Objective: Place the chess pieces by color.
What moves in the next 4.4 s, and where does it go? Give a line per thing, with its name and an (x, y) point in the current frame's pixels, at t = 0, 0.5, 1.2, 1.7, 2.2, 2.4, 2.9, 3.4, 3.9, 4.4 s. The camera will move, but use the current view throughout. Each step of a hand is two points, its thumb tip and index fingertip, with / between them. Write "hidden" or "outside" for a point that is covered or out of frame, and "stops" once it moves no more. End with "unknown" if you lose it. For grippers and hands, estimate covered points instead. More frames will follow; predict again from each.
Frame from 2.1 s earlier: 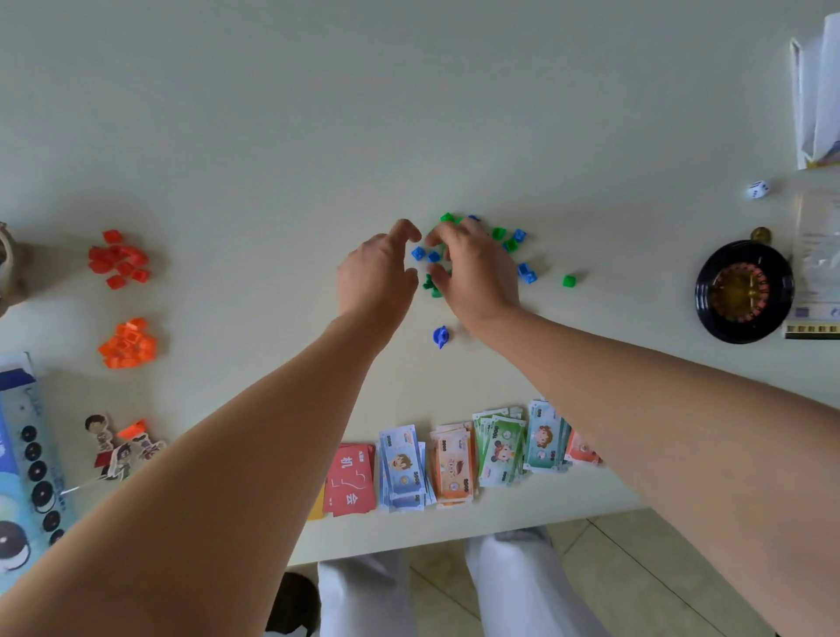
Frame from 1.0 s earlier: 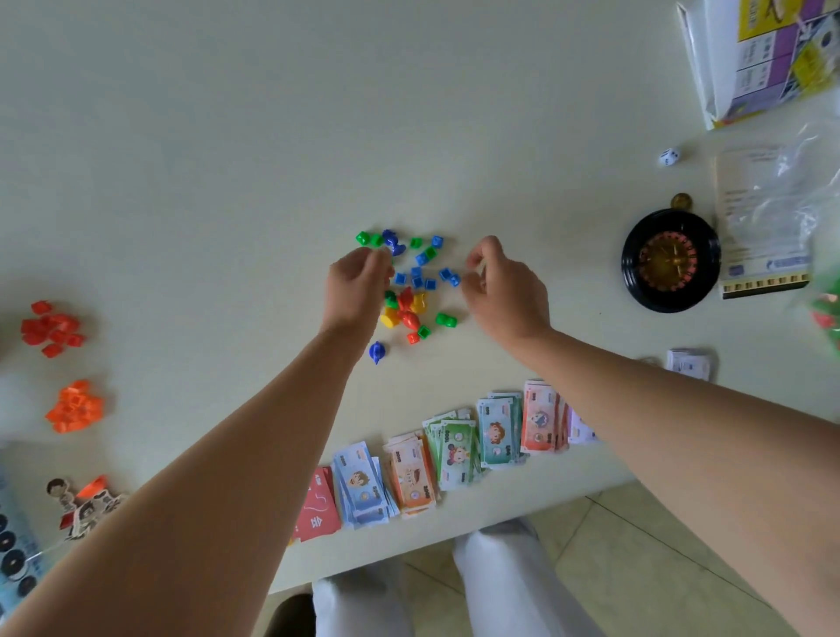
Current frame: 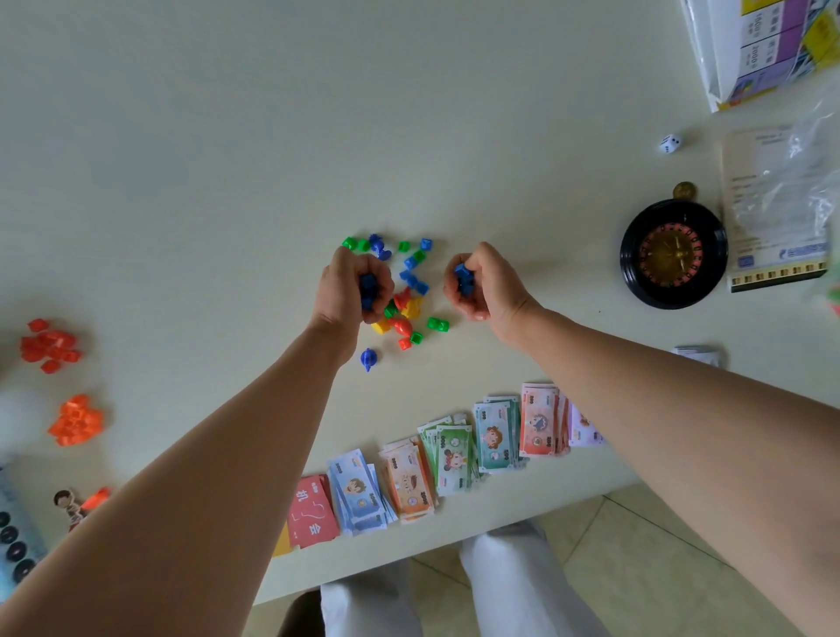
small blue house pieces: (463, 278) (416, 277) (422, 281) (473, 272) (422, 281) (401, 284) (344, 294) (329, 264) (165, 250) (82, 243)
left hand: (367, 273)/(387, 287) (403, 273)/(397, 259) (370, 247)/(386, 279) (397, 259)/(395, 266) (390, 259)/(381, 279) (370, 262)/(355, 290) (327, 284)/(345, 289) (215, 307)/(216, 311) (22, 287)/(37, 286) (30, 271)/(28, 252)
right hand: (465, 269)/(452, 285) (453, 266)/(440, 280) (417, 273)/(422, 251) (469, 261)/(465, 261) (440, 220)/(447, 258) (429, 229)/(434, 216) (438, 217)/(435, 235) (293, 248)/(279, 263) (108, 253)/(100, 263) (47, 250)/(38, 240)

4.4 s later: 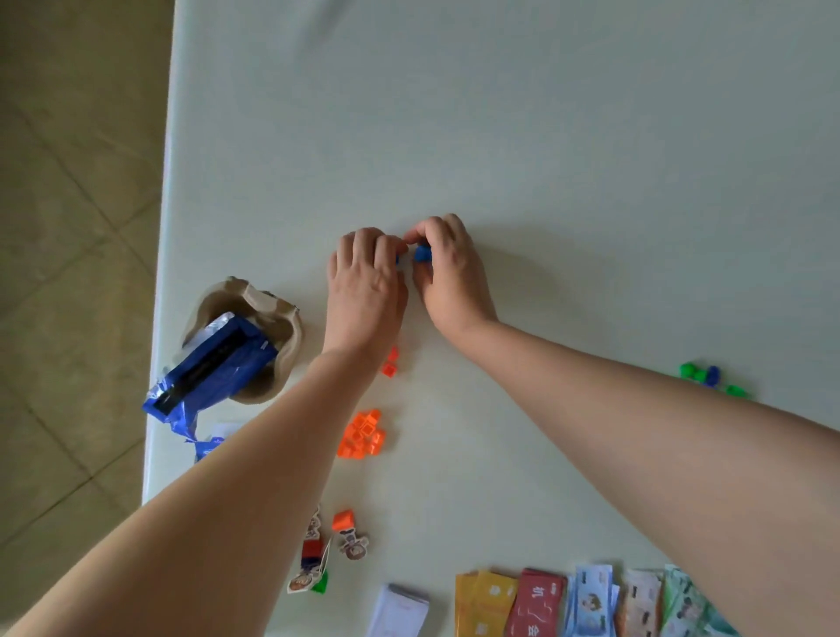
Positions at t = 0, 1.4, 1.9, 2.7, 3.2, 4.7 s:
small blue house pieces: (417, 253) (382, 272) stops
small green house pieces: (698, 376) (698, 376) (698, 376) (698, 376) (785, 421) (797, 466)
left hand: (391, 273)/(393, 253) (364, 288)/(372, 249) (503, 332)/(521, 299) (690, 405)/(697, 364) (693, 374)/(706, 370) (717, 416)/(751, 437)
right hand: (423, 263)/(414, 248) (406, 285)/(389, 243) (567, 348)/(557, 309) (721, 405)/(724, 390) (782, 424)/(803, 419) (789, 444)/(786, 460)

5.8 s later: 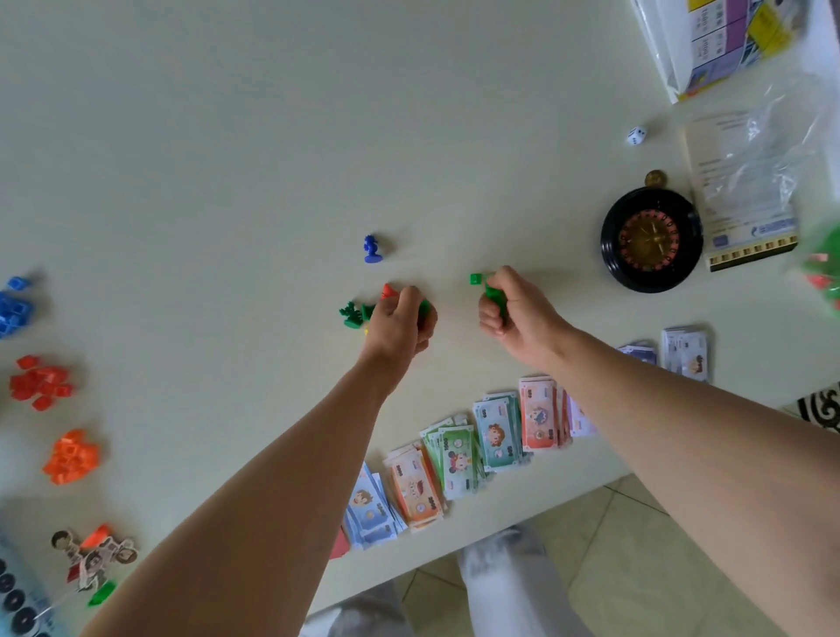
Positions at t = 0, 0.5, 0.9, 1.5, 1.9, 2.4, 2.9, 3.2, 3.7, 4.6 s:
small green house pieces: (496, 299) (542, 298) (544, 285) (317, 293) (149, 285) outside outside outside outside outside
left hand: (418, 295)/(425, 326) (474, 259)/(453, 293) (477, 272)/(473, 297) (243, 285)/(267, 312) (87, 322)/(108, 319) outside outside outside outside outside
right hand: (489, 286)/(495, 291) (539, 285)/(528, 289) (538, 273)/(533, 280) (289, 259)/(283, 290) (124, 287)/(128, 300) outside outside (7, 238)/outside outside outside

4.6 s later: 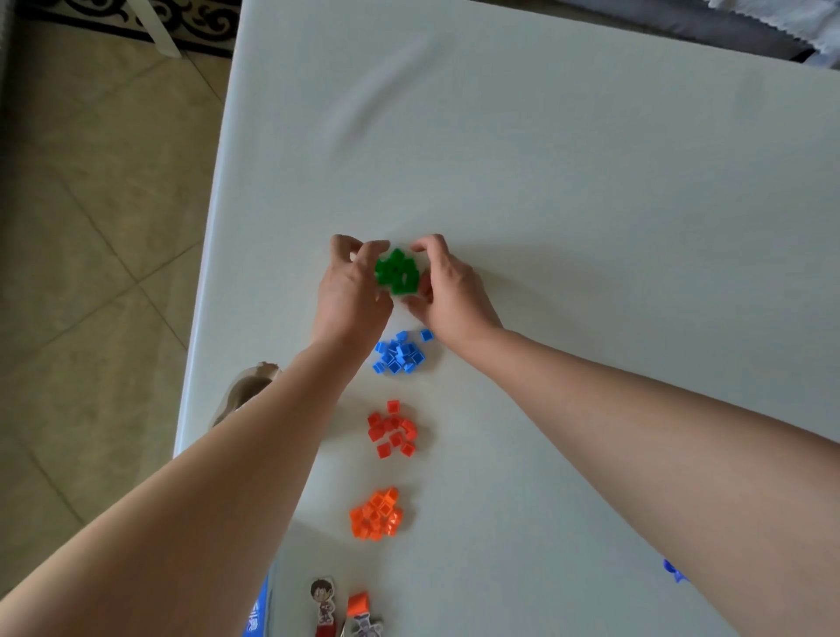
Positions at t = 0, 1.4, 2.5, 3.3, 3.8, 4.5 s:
bunch of multicolored pawns: hidden (697, 522) (695, 505) (580, 512) (583, 513) (580, 519)
left hand: (371, 290)/(384, 244) (670, 541)/(682, 503) (695, 530)/(724, 467) (566, 545)/(573, 497) (579, 563)/(579, 496) (615, 562)/(581, 501)
right hand: (405, 292)/(415, 250) (715, 565)/(735, 502) (709, 536)/(737, 486) (605, 546)/(610, 513) (677, 522)/(677, 515) (673, 499)/(672, 503)

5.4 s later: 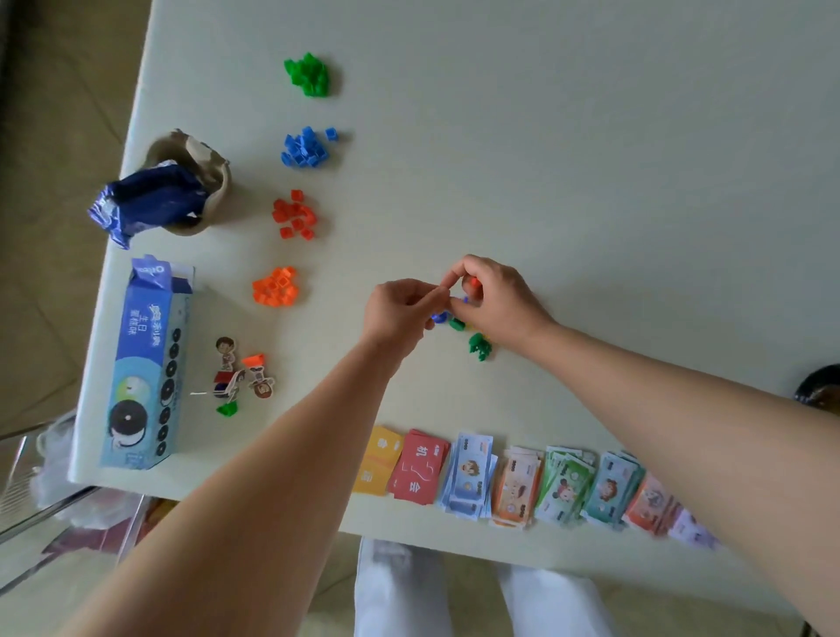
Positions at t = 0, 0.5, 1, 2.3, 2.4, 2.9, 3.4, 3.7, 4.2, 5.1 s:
bunch of multicolored pawns: (462, 328) (462, 328) (462, 328) (462, 328) (462, 328) (462, 328) (462, 328) (470, 323) (399, 327) (351, 340)
single green house piece: hidden hidden (306, 193) (315, 110) stops
single red house piece: (472, 282) (417, 241) (363, 202) hidden hidden hidden hidden hidden hidden hidden
dark blue cookie wrapper: (148, 200) (148, 200) (148, 200) (137, 205) (138, 208) (138, 184) stops
left hand: (443, 293)/(446, 302) (326, 297)/(319, 301) (300, 199)/(304, 183) (275, 190)/(281, 169) (270, 199)/(273, 170) (284, 224)/(295, 192) (418, 335)/(439, 277) (433, 335)/(456, 287) (377, 342)/(389, 311) (351, 385)/(364, 342)
right hand: (448, 300)/(446, 286) (373, 289)/(381, 298) (356, 210)/(365, 198) (327, 224)/(319, 202) (344, 227)/(336, 203) (374, 236)/(365, 211) (514, 346)/(533, 291) (475, 360)/(510, 285) (399, 341)/(403, 309) (390, 369)/(397, 329)

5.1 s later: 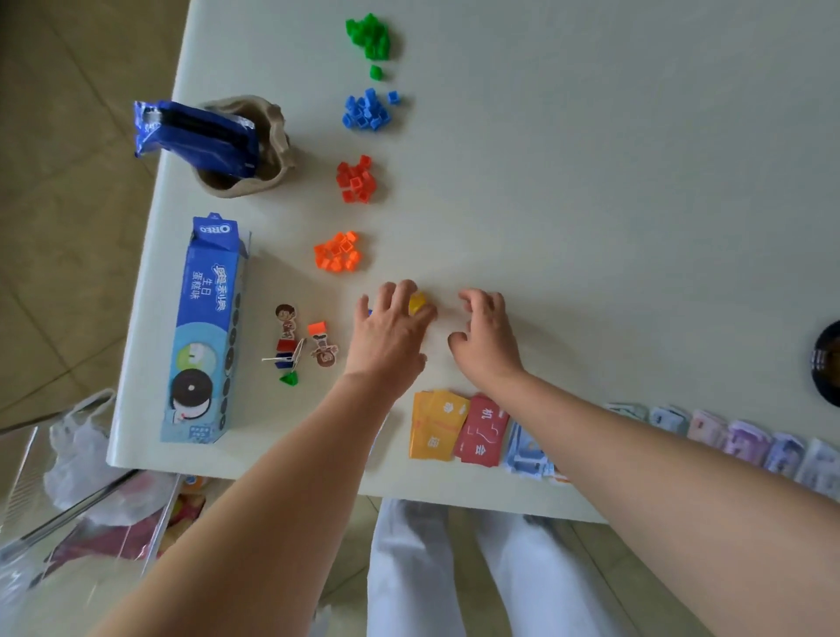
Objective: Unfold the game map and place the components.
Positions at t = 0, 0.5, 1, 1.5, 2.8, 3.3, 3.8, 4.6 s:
bunch of multicolored pawns: (412, 307) (367, 327) stops
folded paper game map: hidden outside outside outside outside outside outside (734, 178)
left hand: (419, 350)/(431, 306) (427, 347)/(447, 322) (716, 375)/(734, 329) (799, 383)/(796, 339) outside outside outside (751, 249)/(746, 245)
right hand: (458, 333)/(460, 294) (532, 336)/(528, 306) (738, 386)/(729, 344) outside outside outside outside (804, 221)/(764, 250)

